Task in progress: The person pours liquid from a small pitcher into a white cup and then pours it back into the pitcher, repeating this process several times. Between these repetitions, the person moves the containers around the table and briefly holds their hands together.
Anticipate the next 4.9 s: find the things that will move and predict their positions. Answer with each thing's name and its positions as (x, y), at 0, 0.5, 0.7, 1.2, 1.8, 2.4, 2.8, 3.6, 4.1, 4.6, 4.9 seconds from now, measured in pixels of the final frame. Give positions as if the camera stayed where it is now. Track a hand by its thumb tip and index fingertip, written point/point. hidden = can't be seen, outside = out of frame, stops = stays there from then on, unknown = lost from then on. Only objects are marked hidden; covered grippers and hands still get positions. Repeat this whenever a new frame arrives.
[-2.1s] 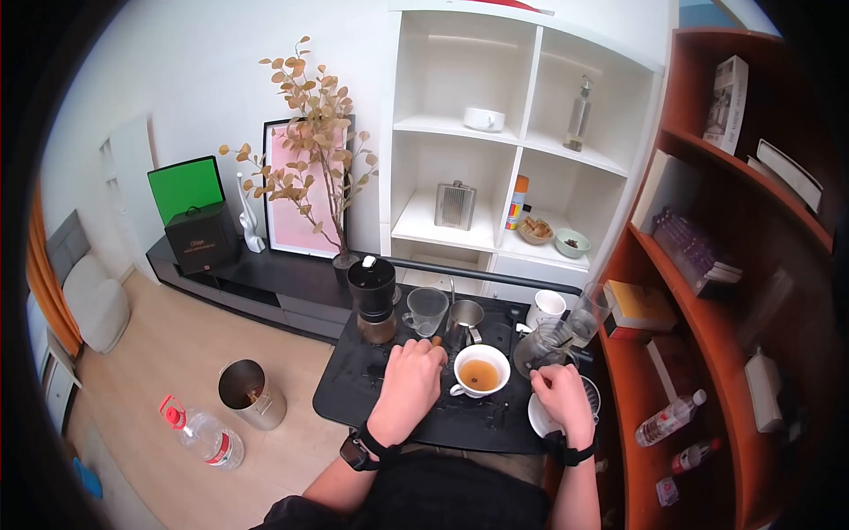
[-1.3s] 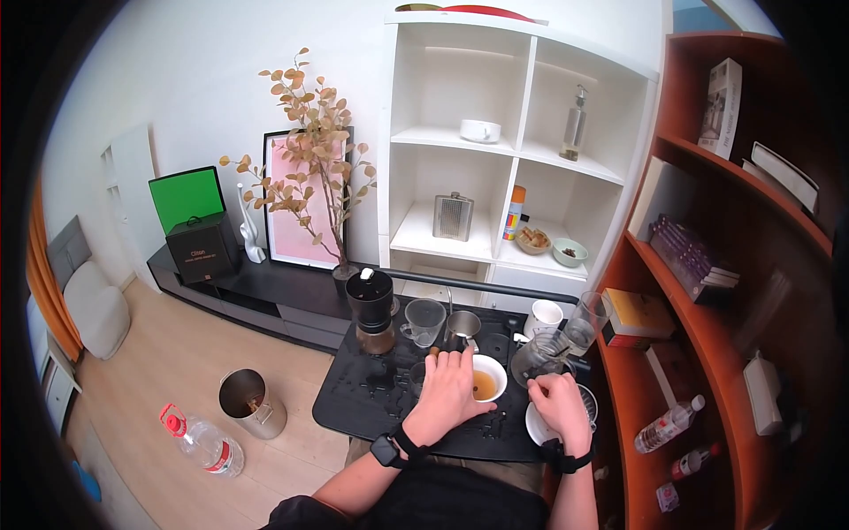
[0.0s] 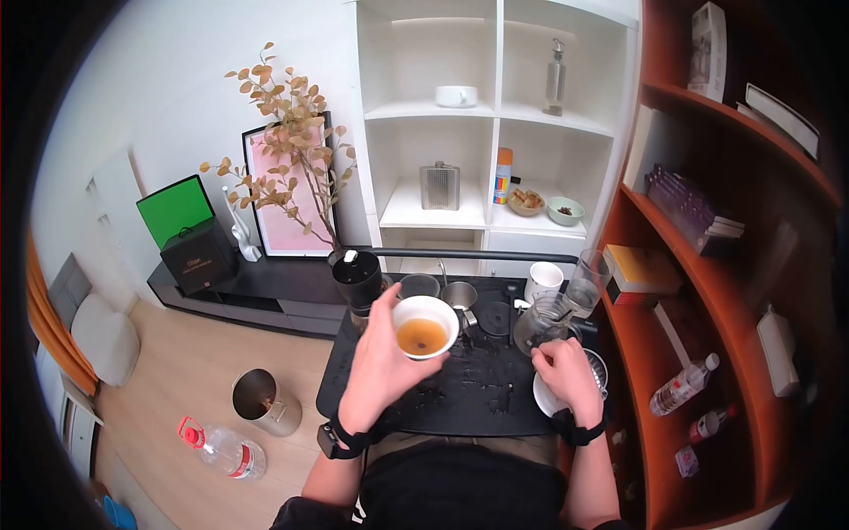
white ceramic cup: (424, 329) (396, 329) (401, 330) (406, 334) (409, 336) (416, 336) (420, 337) (422, 335) (420, 316) (492, 344) (484, 352)
left hand: (442, 355)/(398, 283) (408, 354)/(373, 287) (409, 355)/(380, 290) (404, 360)/(389, 294) (399, 366)/(396, 296) (399, 367)/(409, 297) (394, 365)/(420, 298) (392, 358)/(423, 297) (426, 344)/(396, 266) (495, 373)/(474, 304) (489, 380)/(473, 317)

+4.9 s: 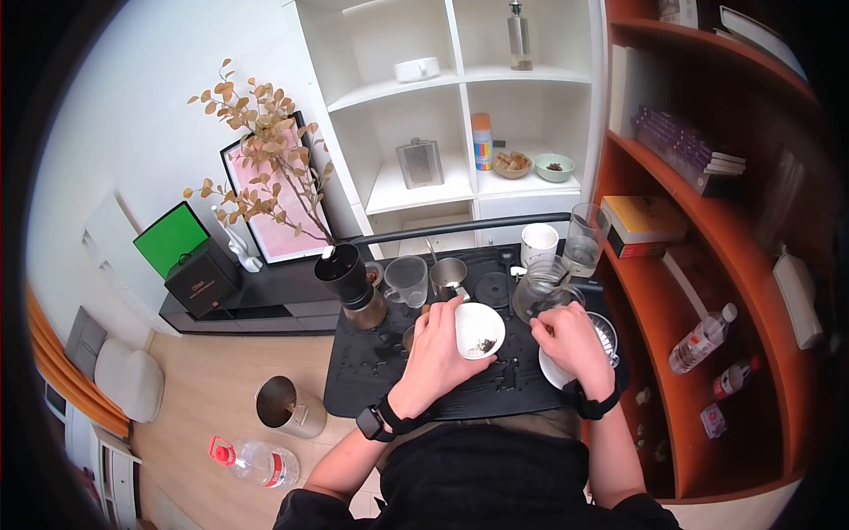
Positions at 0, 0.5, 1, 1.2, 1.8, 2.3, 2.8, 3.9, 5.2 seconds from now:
small glass pitcher with wooden handle: (410, 341) (410, 341) (410, 341) (409, 344) (407, 340) (402, 321) (419, 320) (437, 317) (405, 335)
left hand: (489, 358)/(461, 295) (477, 370)/(443, 298) (427, 365)/(391, 310) (430, 363)/(402, 323) (427, 354)/(403, 328) (426, 334)/(400, 303) (438, 335)/(421, 295) (441, 339)/(453, 296) (422, 349)/(399, 324)

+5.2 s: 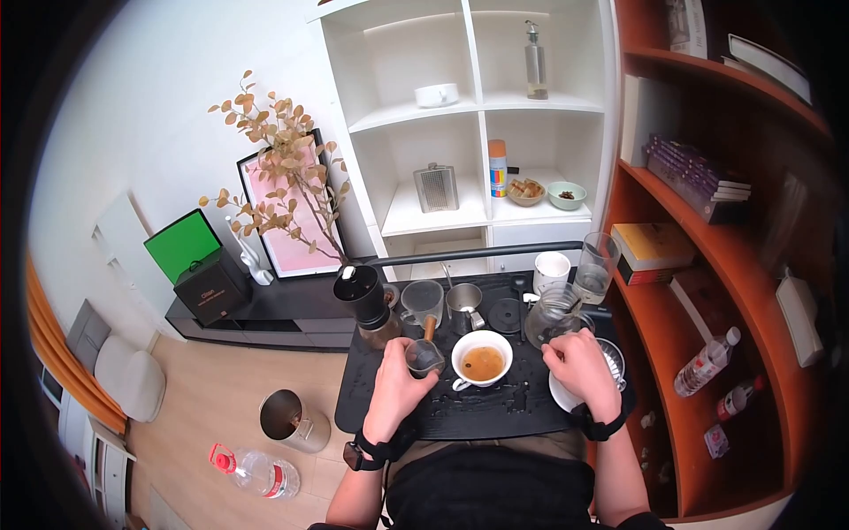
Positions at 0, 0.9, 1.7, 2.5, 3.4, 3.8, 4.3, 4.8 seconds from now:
white ceramic cup: (482, 359) (484, 359) (485, 361) (402, 346) (398, 345) (404, 344) stops
small glass pitcher with wooden handle: (423, 356) hidden hidden (442, 365) stops
left hand: (436, 371)/(414, 345) (495, 389)/(459, 329) (496, 387)/(468, 330) (423, 368)/(378, 317) (414, 367)/(378, 314) (415, 367)/(388, 314) (412, 367)/(394, 315) (410, 373)/(399, 314)

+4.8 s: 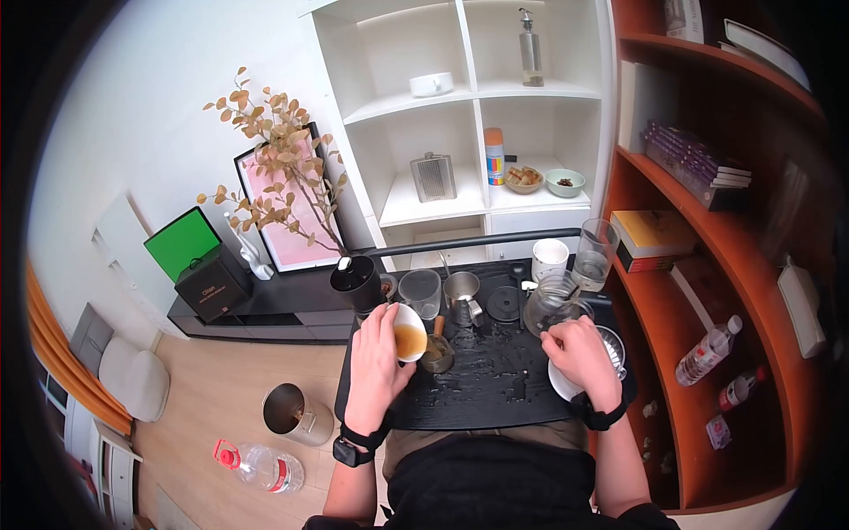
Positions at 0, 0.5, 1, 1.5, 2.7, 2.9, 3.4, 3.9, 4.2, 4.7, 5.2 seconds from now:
white ceramic cup: (407, 333) (410, 331) (417, 331) (421, 331) (485, 345) stops
small glass pitcher with wooden handle: (436, 352) (436, 352) (436, 352) (436, 352) (436, 352) (436, 352) (436, 352) (424, 355) (426, 354) (416, 345) (426, 335)
left hand: (408, 363)/(396, 303) (406, 364)/(403, 303) (408, 364)/(417, 303) (408, 359)/(425, 300) (499, 368)/(469, 318) (498, 371)/(465, 321) (427, 338)/(413, 310) (441, 371)/(417, 330) (443, 369)/(422, 339) (437, 357)/(409, 330) (448, 348)/(427, 315)

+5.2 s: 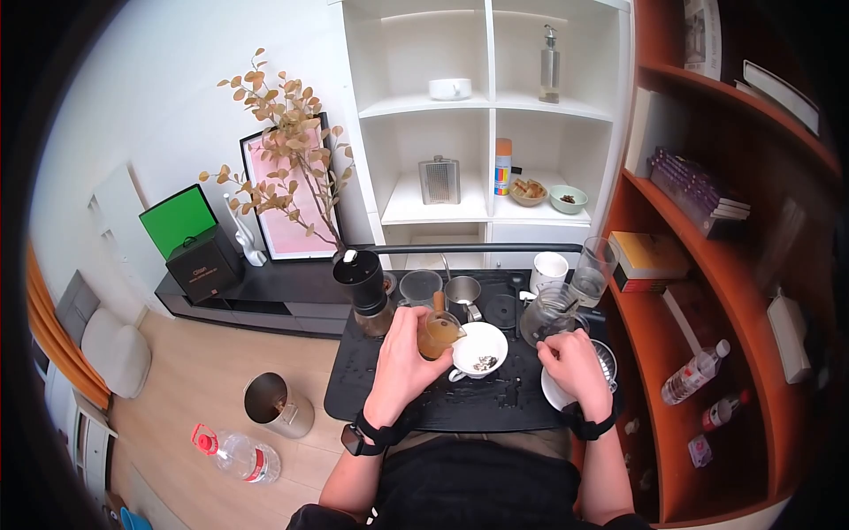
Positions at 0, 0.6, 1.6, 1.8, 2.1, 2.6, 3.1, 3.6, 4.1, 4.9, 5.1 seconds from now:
white ceramic cup: (479, 350) (479, 350) (479, 350) (479, 350) (479, 350) (479, 350) (479, 350) (478, 350) (469, 350) (404, 327) (404, 331)
small glass pitcher with wooden handle: (439, 333) (450, 334) (463, 331) (462, 331) (453, 332) (420, 348) (430, 352) stops
left hand: (448, 350)/(430, 315) (452, 350)/(445, 310) (446, 349)/(474, 316) (446, 350)/(472, 316) (452, 352)/(447, 311) (430, 362)/(407, 334) (436, 364)/(420, 324) (492, 377)/(459, 320) (480, 372)/(449, 318) (417, 352)/(382, 297) (412, 356)/(386, 298)

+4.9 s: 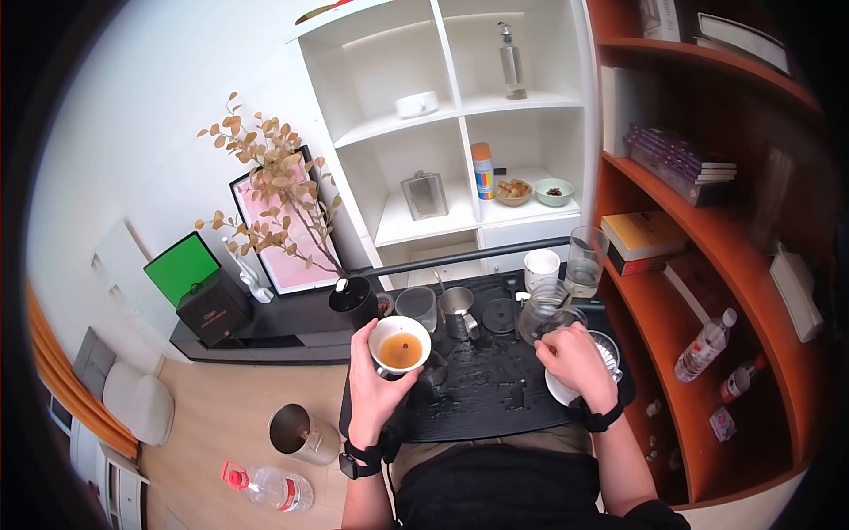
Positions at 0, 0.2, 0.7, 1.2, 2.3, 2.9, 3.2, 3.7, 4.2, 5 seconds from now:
white ceramic cup: (399, 346) (400, 350) (396, 350) (397, 350) (407, 340) (401, 340) (448, 347) (481, 353) (482, 351) (475, 356)
left hand: (416, 368)/(375, 320) (413, 372)/(379, 321) (404, 374)/(379, 323) (399, 375)/(384, 323) (398, 376)/(421, 327) (417, 364)/(372, 311) (461, 374)/(422, 313) (489, 376)/(465, 326) (491, 375)/(465, 325) (400, 347)/(399, 347)

